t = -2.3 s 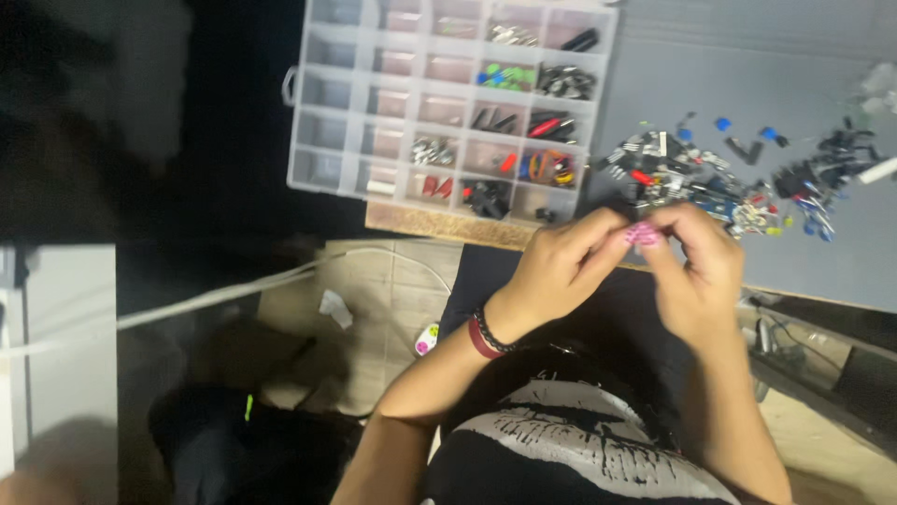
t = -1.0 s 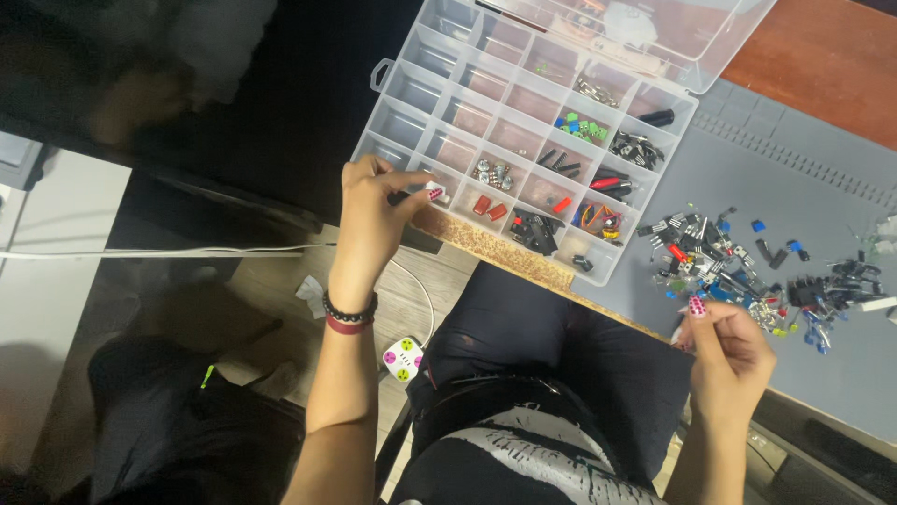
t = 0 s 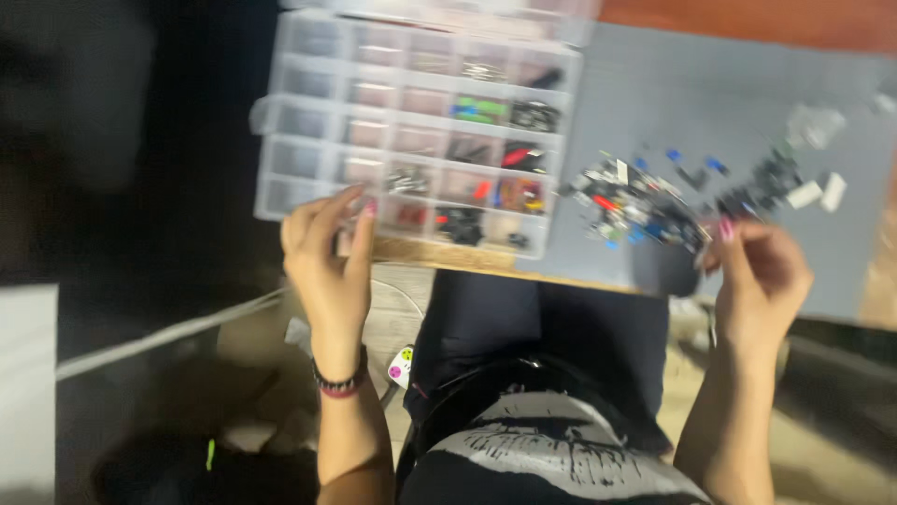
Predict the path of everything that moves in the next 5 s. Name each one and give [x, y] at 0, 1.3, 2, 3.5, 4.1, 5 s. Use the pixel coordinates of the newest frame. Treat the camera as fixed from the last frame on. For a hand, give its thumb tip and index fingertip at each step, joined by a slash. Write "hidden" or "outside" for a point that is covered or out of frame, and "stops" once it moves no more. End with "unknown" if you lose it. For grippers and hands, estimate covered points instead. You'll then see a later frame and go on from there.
white ceramic resistor: [803, 195] [765, 215] [626, 235] [608, 264] [612, 266] [613, 270]
left hand: [368, 212]/[361, 192] [653, 247]/[663, 234] [622, 248]/[624, 229] [629, 260]/[621, 259] [630, 263]/[628, 259] [629, 276]/[618, 268]
right hand: [725, 227]/[723, 239] [722, 227]/[846, 184] [632, 261]/[667, 213] [614, 259]/[613, 247] [623, 258]/[612, 246] [658, 259]/[609, 271]

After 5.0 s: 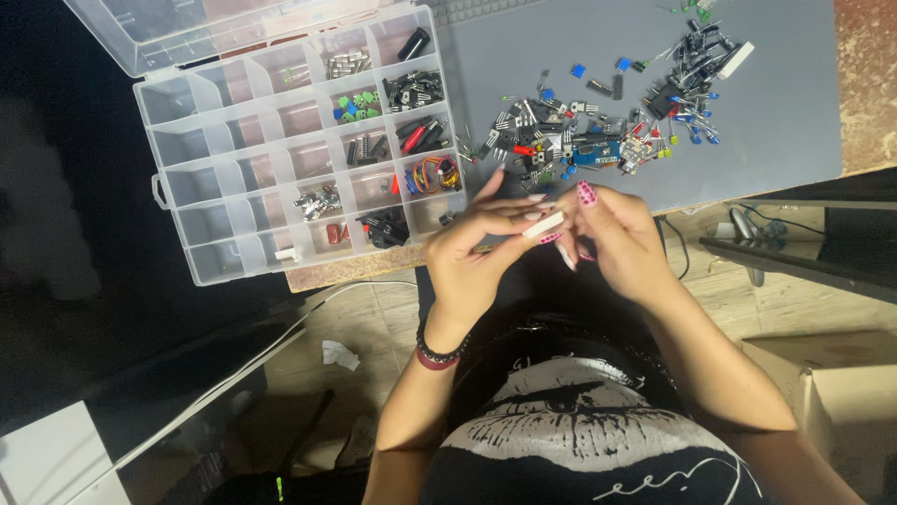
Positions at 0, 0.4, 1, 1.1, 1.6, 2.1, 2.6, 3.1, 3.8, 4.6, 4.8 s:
white ceramic resistor: [542, 224] [538, 219] [541, 222] [540, 222] [539, 217] [533, 214] [523, 199] [520, 197] [537, 217] [542, 222] [540, 215]
left hand: [551, 229]/[537, 225] [548, 228]/[531, 218] [547, 233]/[534, 220] [546, 234]/[533, 220] [544, 222]/[535, 197] [538, 217]/[533, 188] [527, 197]/[521, 172] [513, 197]/[516, 175] [534, 213]/[535, 184] [541, 220]/[548, 195] [538, 216]/[547, 188]
right hand: [591, 194]/[547, 222] [615, 174]/[544, 226] [601, 180]/[530, 221] [601, 181]/[531, 230] [597, 178]/[544, 257] [551, 218]/[546, 234] [539, 210]/[551, 203] [544, 216]/[554, 205] [550, 238]/[563, 231] [546, 242]/[534, 238] [547, 235]/[538, 234]

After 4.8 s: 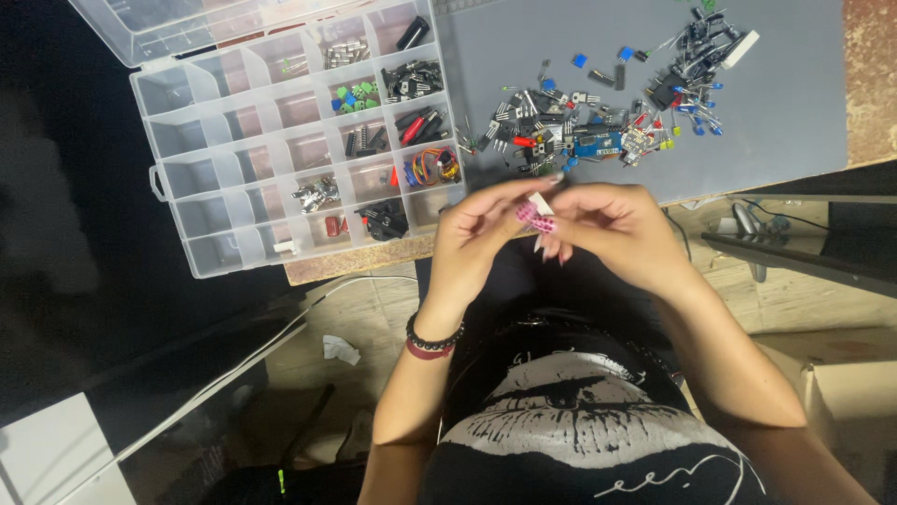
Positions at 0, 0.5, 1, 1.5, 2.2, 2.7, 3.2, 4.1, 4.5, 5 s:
white ceramic resistor: [540, 206] [533, 205] [511, 211] [486, 226] [244, 256] [261, 251] [277, 247] stops
white ceramic resistor: [741, 49] [741, 49] [741, 49] [741, 49] [741, 49] [741, 49] [741, 49] [726, 91] [570, 173] [552, 177]
left hand: [537, 207]/[547, 179] [531, 198]/[532, 175] [507, 214]/[511, 193] [486, 238]/[485, 216] [263, 250]/[247, 237] [278, 232]/[275, 231] [625, 162]/[637, 144] [586, 151]/[598, 140] [569, 186]/[571, 159] [550, 195]/[549, 173]
right hand: [547, 227]/[537, 226] [545, 223]/[536, 216] [524, 224]/[517, 227] [504, 233]/[510, 231] [547, 212]/[546, 201] [568, 212]/[566, 212] [782, 70]/[823, 11] [721, 93]/[769, 74] [576, 179]/[595, 166] [545, 200]/[563, 149]

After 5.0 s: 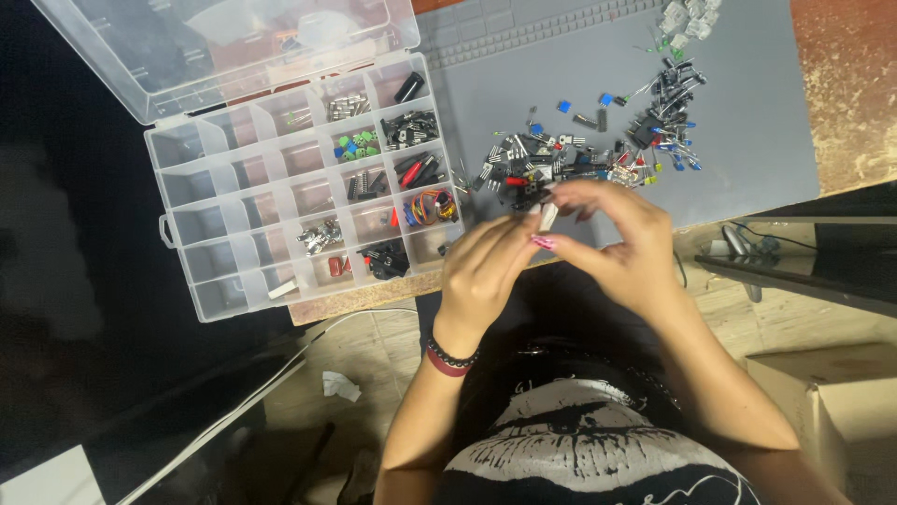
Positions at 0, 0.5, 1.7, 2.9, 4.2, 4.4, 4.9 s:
white ceramic resistor: [547, 216] [540, 230] [526, 221] [552, 218] [551, 230] [553, 228] [544, 230]
left hand: [546, 235]/[544, 215] [538, 235]/[539, 224] [523, 232]/[514, 204] [535, 218]/[539, 203] [539, 226]/[547, 206] [534, 221]/[540, 200] [542, 236]/[540, 209]
right hand: [541, 238]/[555, 191] [549, 223]/[541, 204] [573, 212]/[540, 192] [572, 214]/[552, 215] [562, 230]/[561, 230] [570, 234]/[556, 220] [555, 228]/[545, 228]

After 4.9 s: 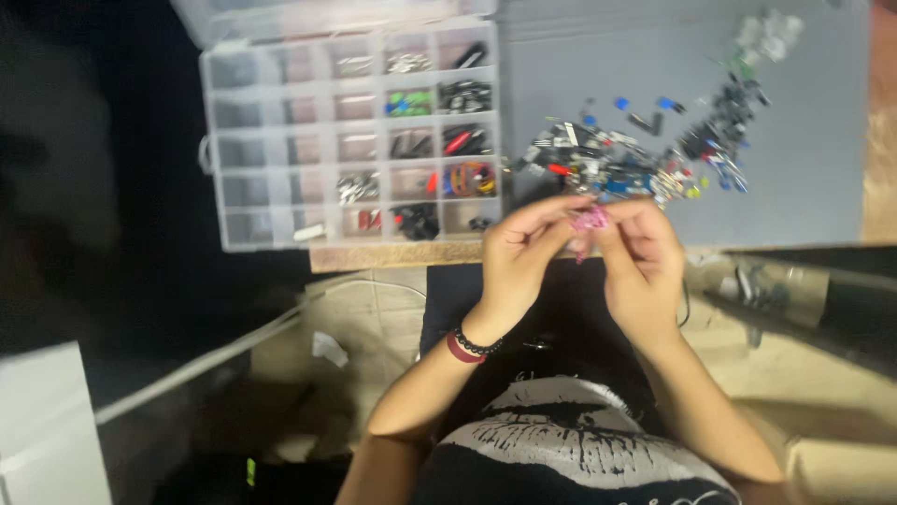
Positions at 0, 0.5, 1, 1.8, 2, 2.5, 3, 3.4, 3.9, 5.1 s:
white ceramic resistor: [584, 217] [439, 248] [295, 228] [310, 224] stops
small green component with wire leads: hidden hidden hidden hidden hidden hidden hidden [712, 76] [609, 175] hidden
left hand: [584, 222]/[587, 194] [421, 257]/[419, 243] [286, 239]/[287, 232] [479, 215]/[477, 201] [649, 254]/[664, 236] [633, 263]/[641, 248] [613, 256]/[623, 238] [605, 254]/[615, 235] [596, 184]/[600, 160] [597, 190]/[597, 167]
right hand: [597, 217]/[586, 216] [569, 230]/[559, 222] [589, 223]/[584, 231] [659, 222]/[658, 218] [709, 160]/[722, 152] [723, 74]/[752, 56] [726, 69]/[734, 63] [706, 85]/[724, 72] [607, 179]/[654, 170] [619, 185]/[589, 208]

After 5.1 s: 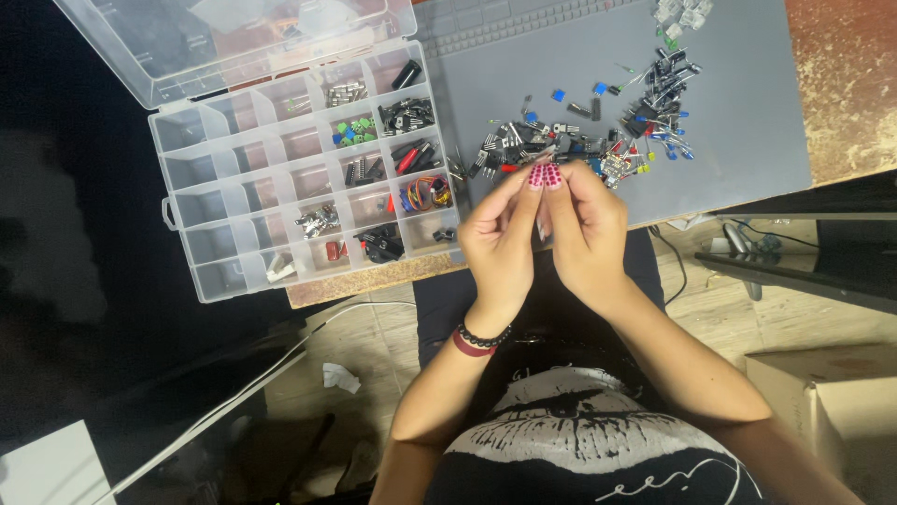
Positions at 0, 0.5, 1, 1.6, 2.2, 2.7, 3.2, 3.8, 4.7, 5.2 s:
left hand: [537, 182]/[533, 160] [548, 186]/[546, 160] [552, 199]/[554, 186] [530, 191]/[543, 198] [505, 182]/[526, 203] [532, 187]/[535, 177] [533, 190]/[530, 180] [516, 185]/[527, 168] [523, 194]/[555, 174] [536, 198]/[553, 169]
right hand: [555, 174]/[534, 200] [567, 177]/[547, 202] [576, 185]/[563, 210] [570, 191]/[550, 225] [557, 192]/[550, 194] [555, 194]/[544, 197] [554, 187]/[531, 201] [563, 187]/[540, 201] [560, 194]/[537, 217] [555, 197]/[532, 217]

